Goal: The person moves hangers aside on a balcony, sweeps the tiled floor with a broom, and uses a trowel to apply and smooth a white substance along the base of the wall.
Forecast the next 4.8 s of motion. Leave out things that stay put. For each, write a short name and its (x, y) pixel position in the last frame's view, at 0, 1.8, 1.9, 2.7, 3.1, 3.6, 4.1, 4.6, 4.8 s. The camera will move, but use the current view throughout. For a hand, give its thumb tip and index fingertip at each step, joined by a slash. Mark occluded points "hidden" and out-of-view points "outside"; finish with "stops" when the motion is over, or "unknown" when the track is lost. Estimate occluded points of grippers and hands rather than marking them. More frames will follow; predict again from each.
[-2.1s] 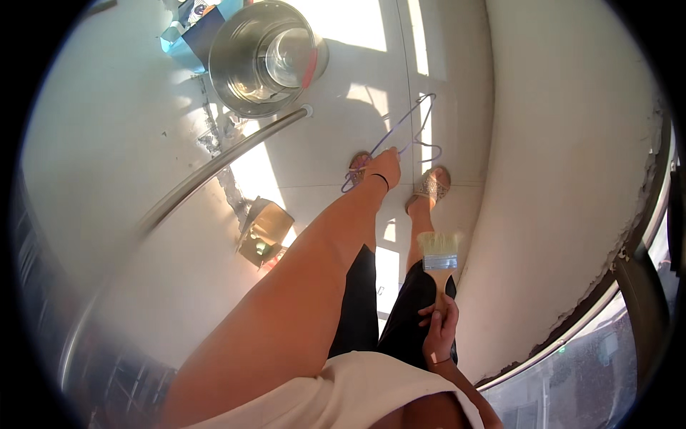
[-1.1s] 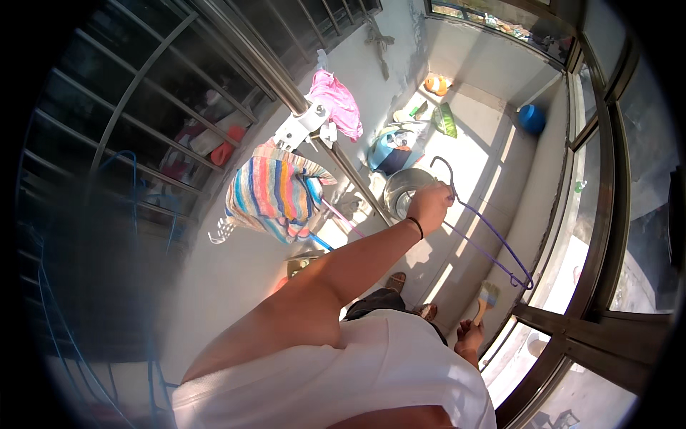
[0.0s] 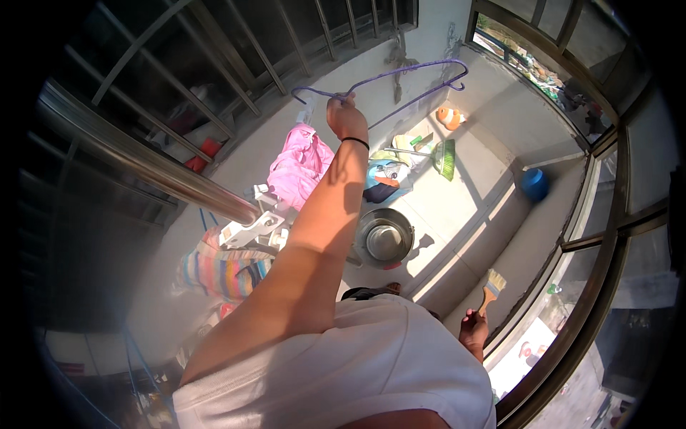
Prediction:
thin lavender wire hangers: hidden (536, 152) (536, 152) (516, 176) (512, 183) (510, 191) (502, 197) (512, 184) (521, 164)
wooden-handled paintbrush: (491, 292) (528, 188) (527, 187) (524, 203) (526, 201) (525, 205) (527, 206) (524, 199) (521, 200)
left hand: (346, 99)/(351, 98) (490, 130)/(489, 132) (495, 133)/(493, 134) (510, 163)/(513, 164) (497, 177)/(497, 180) (492, 185)/(495, 182) (481, 191)/(480, 193) (493, 186)/(491, 186) (502, 167)/(500, 170)
right hand: (478, 312)/(482, 306) (531, 195)/(528, 202) (530, 194)/(528, 201) (533, 196)/(528, 205) (534, 194)/(532, 202) (534, 197)/(530, 207) (536, 198)/(533, 207) (532, 195)/(528, 204) (526, 201)/(523, 207)

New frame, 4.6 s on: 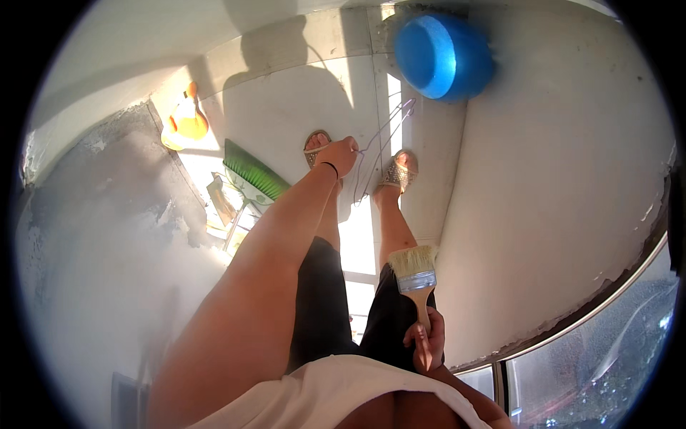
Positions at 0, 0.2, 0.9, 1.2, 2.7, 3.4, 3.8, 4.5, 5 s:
thin lavender wire hangers: (379, 148) (359, 126) (272, 357) (287, 388) (301, 421) (295, 426) (294, 424) outside outside
wooden-handled paintbrush: (416, 280) (413, 266) (492, 263) (484, 277) (336, 314) (321, 338) (293, 349) (323, 370) (288, 376)
left hand: (351, 153)/(348, 149) (326, 158)/(329, 152) (271, 363)/(271, 349) (281, 387)/(274, 380) outside outside outside outside (287, 405)/(279, 399)
right hand: (418, 325)/(423, 308) (416, 309)/(420, 295) (504, 293)/(506, 273) (499, 306)/(505, 285) (370, 329)/(384, 313) (361, 359)/(373, 342) (331, 368)/(350, 366) (371, 385)/(377, 379) (344, 404)/(345, 394)

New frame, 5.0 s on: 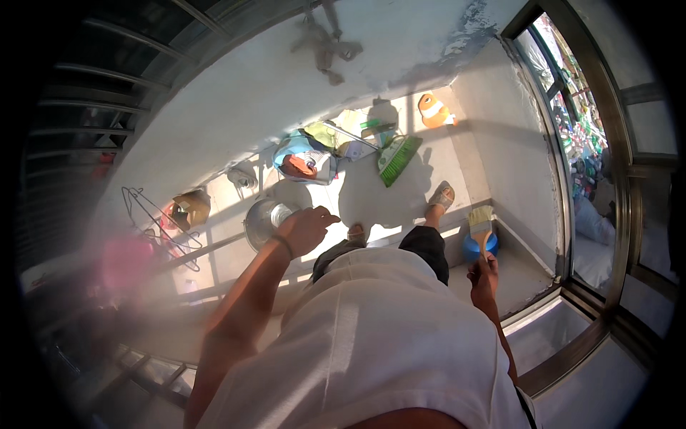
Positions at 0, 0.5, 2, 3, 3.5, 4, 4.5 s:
wooden-handled paintbrush: (481, 230) (488, 172) (397, 117) (372, 121) (405, 103) (382, 108) (387, 108)
orange clownfish plush toy: (434, 110) (434, 110) (428, 103) (343, 135) stops
left hand: (325, 229)/(337, 218) (423, 211)/(426, 203) (403, 123)/(411, 131) (384, 122)/(396, 126) (406, 129)/(409, 129) (410, 129)/(415, 128) (414, 133)/(420, 132)
right hand: (481, 256)/(485, 253) (505, 191)/(502, 191) (438, 117)/(438, 117) (388, 116)/(388, 129) (415, 110)/(416, 106) (395, 104)/(392, 102) (400, 106)/(397, 105)

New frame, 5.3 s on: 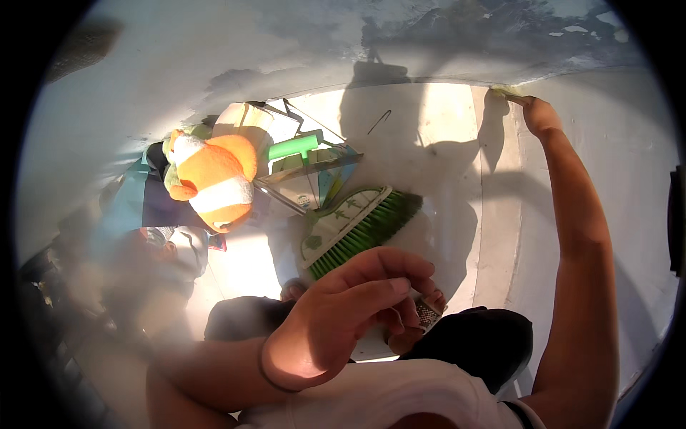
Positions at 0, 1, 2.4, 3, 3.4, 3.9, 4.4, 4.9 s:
wooden-handled paintbrush: (512, 97) (502, 188) (353, 103) (399, 154) (490, 191) (497, 275) (426, 212) (344, 200)
green broom with metal handle: (354, 223) (354, 223) (354, 223) (354, 223) (354, 223) (354, 223) (348, 252) (355, 264)
left hand: (399, 287)/(421, 274) (395, 287)/(417, 281) (409, 294)/(438, 285) (360, 239)/(382, 231) (349, 264)/(374, 251) (349, 243)/(368, 240) (275, 224)/(287, 209) (307, 221)/(315, 218)
right hand: (520, 105)/(518, 104) (524, 206)/(521, 199) (383, 121)/(372, 111) (430, 183)/(422, 168) (510, 214)/(505, 205) (513, 276)/(510, 275) (463, 235)/(453, 220) (364, 233)/(360, 218)

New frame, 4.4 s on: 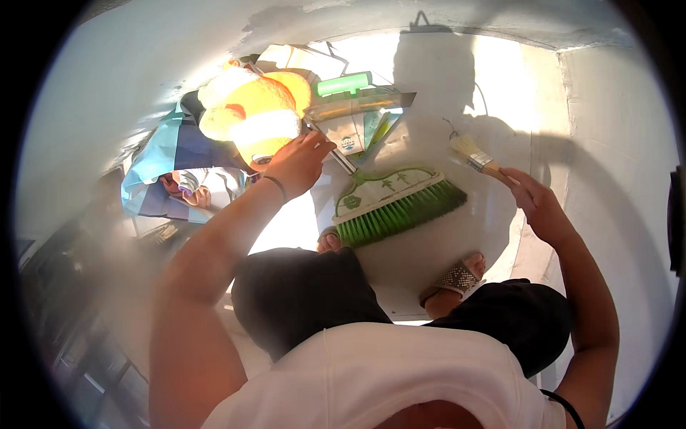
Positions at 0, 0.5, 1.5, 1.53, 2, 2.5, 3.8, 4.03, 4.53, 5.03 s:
wooden-handled paintbrush: (478, 160) (391, 137) (383, 151) (380, 152) (380, 160) (393, 157) (384, 171) (406, 176) (417, 164) (414, 158)
green broom with metal handle: (393, 198) (400, 209) (478, 157) (478, 151) (483, 105) (528, 142) (529, 143) (538, 194) (504, 273) (464, 293)
left hand: (317, 164)/(331, 149) (351, 157)/(360, 154) (386, 160)/(376, 156) (381, 159)/(371, 157) (377, 169)/(372, 159) (388, 168)/(379, 163) (379, 180)/(372, 174) (399, 190)/(390, 183) (415, 171)/(414, 162) (410, 166)/(408, 156)
right hand: (515, 189)/(506, 172) (412, 172)/(408, 158) (578, 119)/(574, 147) (591, 115)/(587, 146) (584, 202)/(556, 180) (588, 224)/(586, 194) (576, 216)/(579, 198) (582, 275)/(586, 245) (514, 346)/(524, 329) (459, 361)/(469, 348)

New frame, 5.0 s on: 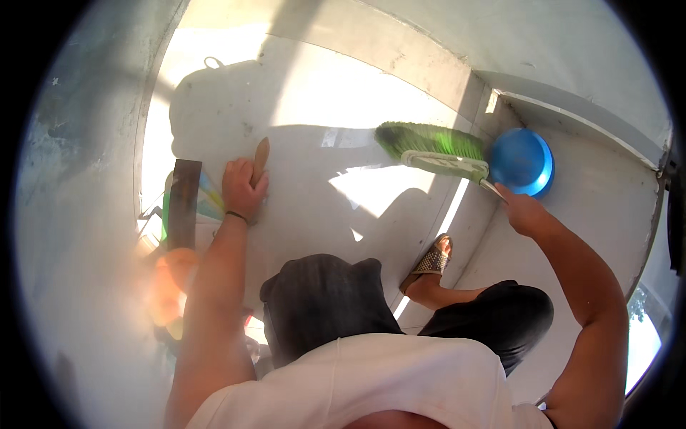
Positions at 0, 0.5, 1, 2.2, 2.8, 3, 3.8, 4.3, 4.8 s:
wooden-handled paintbrush: (258, 168) (256, 162) (248, 162) (240, 162) (241, 160) (244, 159) (238, 161) (239, 162) (243, 164)
green broom with metal handle: (439, 157) (342, 66) (477, 130) (492, 120) (507, 123) (499, 126) (444, 119) (503, 125) (505, 114)
left hand: (265, 175)/(253, 174) (264, 174)/(254, 171) (254, 172)/(246, 174) stops
right hand: (505, 204)/(499, 185) (436, 106)/(415, 79) (549, 187)/(544, 180) (533, 176)/(530, 167) (550, 182)/(547, 168) (529, 175)/(527, 170) (496, 169)/(486, 154) (531, 180)/(527, 169) (529, 154)/(525, 147)

